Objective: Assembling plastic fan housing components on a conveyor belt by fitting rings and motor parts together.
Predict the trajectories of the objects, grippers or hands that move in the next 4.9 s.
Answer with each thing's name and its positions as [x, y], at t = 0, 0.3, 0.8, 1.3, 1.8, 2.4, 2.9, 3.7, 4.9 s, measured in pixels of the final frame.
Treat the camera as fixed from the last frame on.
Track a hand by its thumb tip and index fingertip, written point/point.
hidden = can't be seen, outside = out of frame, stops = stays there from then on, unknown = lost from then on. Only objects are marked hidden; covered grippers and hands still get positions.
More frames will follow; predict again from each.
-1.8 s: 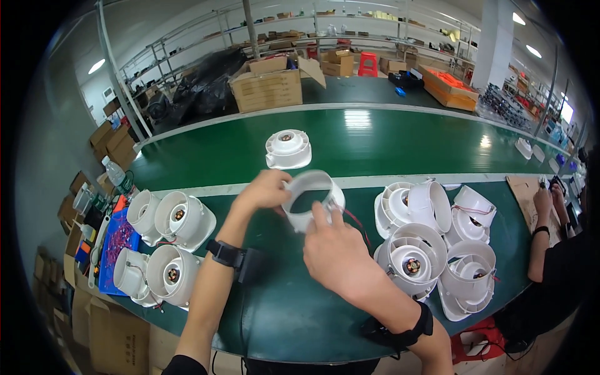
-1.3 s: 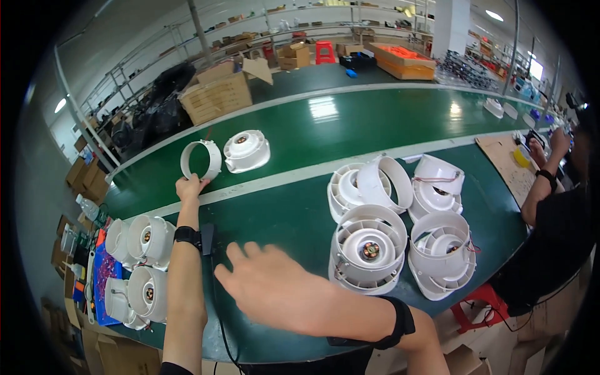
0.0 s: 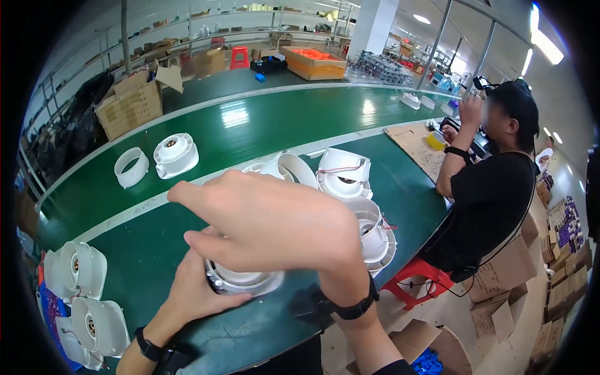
white plastic ring with wire: [234, 274] [186, 239] [174, 224] [180, 150] [153, 189] [150, 226] [133, 240] stops
white fan housing with motor: [247, 281] [207, 263] [207, 263] [207, 263] [207, 263] [202, 261] [204, 265] [213, 236] [198, 227]
left hand: [246, 297]/[222, 234] [199, 278]/[155, 222] [195, 270]/[154, 218] [184, 260]/[186, 266] [117, 215]/[131, 195] [122, 232]/[121, 223] [184, 264]/[165, 228] [178, 268]/[149, 227] [186, 268]/[145, 211]
right hand: [204, 238]/[208, 213] [196, 215]/[197, 186] [143, 211]/[140, 194] [236, 86]/[202, 73] [178, 135]/[168, 116] [196, 249]/[182, 217] [213, 273]/[191, 220] [248, 211]/[230, 202] [222, 226]/[220, 192]

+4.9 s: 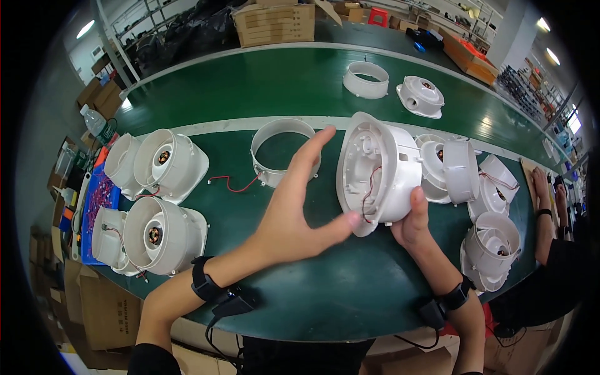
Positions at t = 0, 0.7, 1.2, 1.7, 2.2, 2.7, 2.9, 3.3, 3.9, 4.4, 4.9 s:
white fan housing with motor: [379, 174] [344, 196] [351, 228] [365, 232] [377, 201] [384, 207] [391, 209] [390, 210] [373, 218] stops
left hand: [350, 215]/[324, 128] [355, 267]/[332, 113] [324, 155]/[364, 183] [345, 177]/[355, 196] [355, 217]/[315, 227] [362, 217]/[331, 241] [360, 229]/[343, 239] [350, 243]/[367, 226] [322, 254]/[326, 244] [320, 254]/[330, 245] [318, 254]/[325, 245]
right hand: [417, 187]/[393, 145] [399, 175]/[343, 172] [420, 188]/[347, 167] [407, 161]/[363, 167] [425, 156]/[380, 154] [429, 160]/[388, 158] [430, 161]/[389, 159] [425, 161]/[386, 161] [415, 159]/[378, 165] stops

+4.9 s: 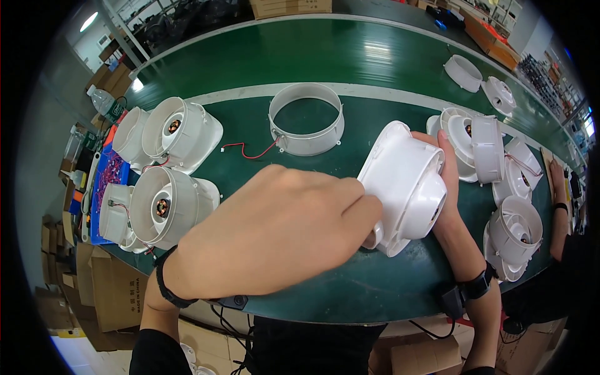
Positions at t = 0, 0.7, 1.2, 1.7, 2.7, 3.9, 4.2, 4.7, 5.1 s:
white plastic ring with wire: [306, 119] [306, 119] [306, 119] [306, 119] [306, 119] [306, 119] [306, 119] [317, 100] [321, 117]
white fan housing with motor: [401, 187] [394, 180] [395, 173] [399, 177] [396, 170] [398, 171] [414, 167] [435, 158] [433, 116]
left hand: [342, 226]/[351, 216] [328, 207]/[329, 200] [334, 189]/[332, 180] [334, 198]/[336, 193] [328, 175]/[319, 166] [329, 187]/[330, 179] [337, 210]/[337, 200] [293, 161]/[306, 120] [307, 149]/[302, 95]
right hand: [441, 132]/[404, 135] [441, 131]/[408, 133] [443, 132]/[413, 129] [448, 133]/[418, 131] [446, 134]/[416, 129] [443, 137]/[417, 128] [443, 140]/[421, 133] [392, 136]/[380, 120] [435, 123]/[403, 111]

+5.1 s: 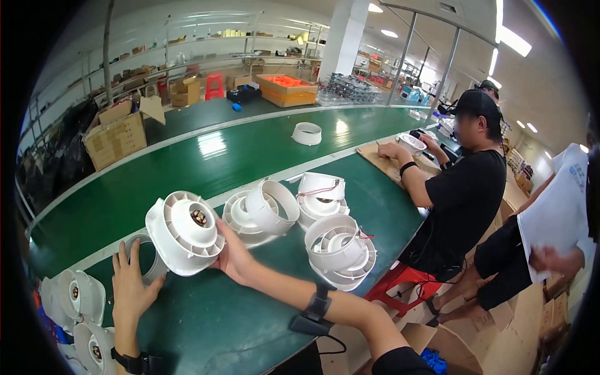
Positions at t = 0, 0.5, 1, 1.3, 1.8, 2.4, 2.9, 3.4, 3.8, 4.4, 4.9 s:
white plastic ring with wire: [145, 259] [130, 212] [107, 204] stops
white fan housing with motor: [186, 232] [180, 243] [171, 244] [171, 236] [185, 173] [208, 160] stops
white plastic ring with wire: [273, 207] [273, 207] [273, 207] [273, 207] [273, 207] [273, 207] [273, 207] [276, 199] [257, 197] [252, 194] [189, 221]
white fan housing with motor: [244, 217] [244, 217] [244, 217] [244, 217] [244, 217] [244, 217] [244, 217] [243, 221] [239, 225] [243, 224] [194, 254]
left hand: [156, 280]/[135, 244] [134, 222]/[115, 198] [146, 225]/[146, 215] [141, 221]/[140, 216] [140, 223]/[140, 218] [145, 222]/[143, 225] [150, 223]/[148, 236] [154, 220]/[151, 232] [150, 223]/[148, 235] [150, 224]/[147, 236] [158, 233]/[158, 235]
right hand: [220, 218]/[200, 221] [211, 230]/[201, 250] [206, 247]/[207, 238] [207, 235]/[204, 234] [189, 178]/[192, 172] [177, 255]/[172, 261] [185, 244]/[180, 245] [245, 199]/[242, 185] [228, 209]/[220, 191] [233, 218]/[223, 199] [196, 253]/[177, 245]

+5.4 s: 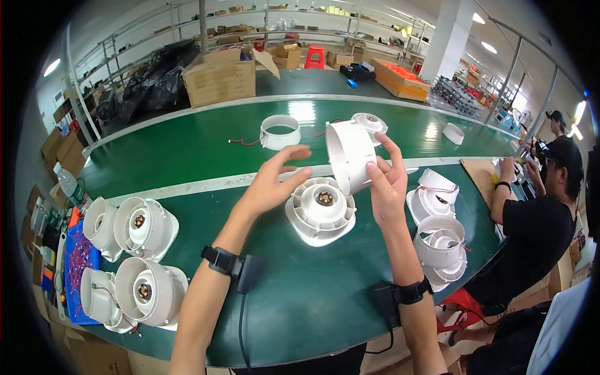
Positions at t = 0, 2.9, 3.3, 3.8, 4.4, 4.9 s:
white plastic ring with wire: [351, 157] [355, 133] [373, 139] [363, 161] [327, 136] [368, 165]
white fan housing with motor: [321, 210] [321, 210] [321, 210] [321, 210] [321, 210] [336, 215]
right hand: [367, 165]/[373, 138] [335, 131]/[321, 113] [358, 147]/[340, 147] [368, 190]/[375, 194] [366, 162]/[349, 150] [362, 149]/[362, 153]

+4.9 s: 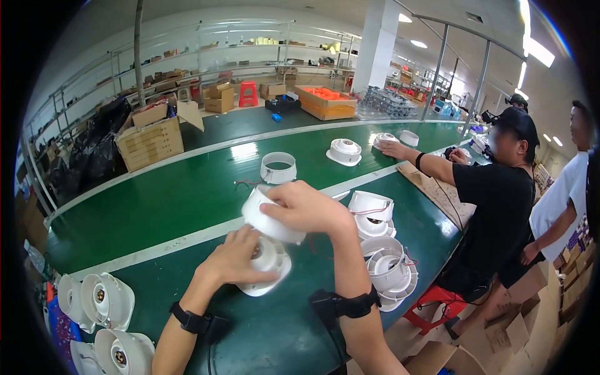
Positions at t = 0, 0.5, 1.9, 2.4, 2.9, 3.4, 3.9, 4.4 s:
white plastic ring with wire: [274, 215] [253, 219] [258, 180] [266, 194] [265, 189] [295, 193] [271, 210] [272, 224]
white fan housing with motor: [262, 265] [264, 268] [209, 269] [209, 269] [209, 269] [237, 257] [212, 229] [164, 170]
left hand: [276, 280]/[259, 231] [274, 283]/[263, 243] [238, 212]/[243, 193] [257, 225]/[256, 206] [241, 207]/[246, 206] [242, 260]/[230, 208] [217, 242]/[200, 184] [122, 191]/[155, 155]
right hand: [264, 200]/[269, 201] [258, 232]/[259, 226] [283, 159]/[260, 167] [271, 155]/[243, 173] [282, 146]/[255, 165] [285, 180]/[299, 162] [267, 227]/[274, 197] [267, 240]/[265, 228]

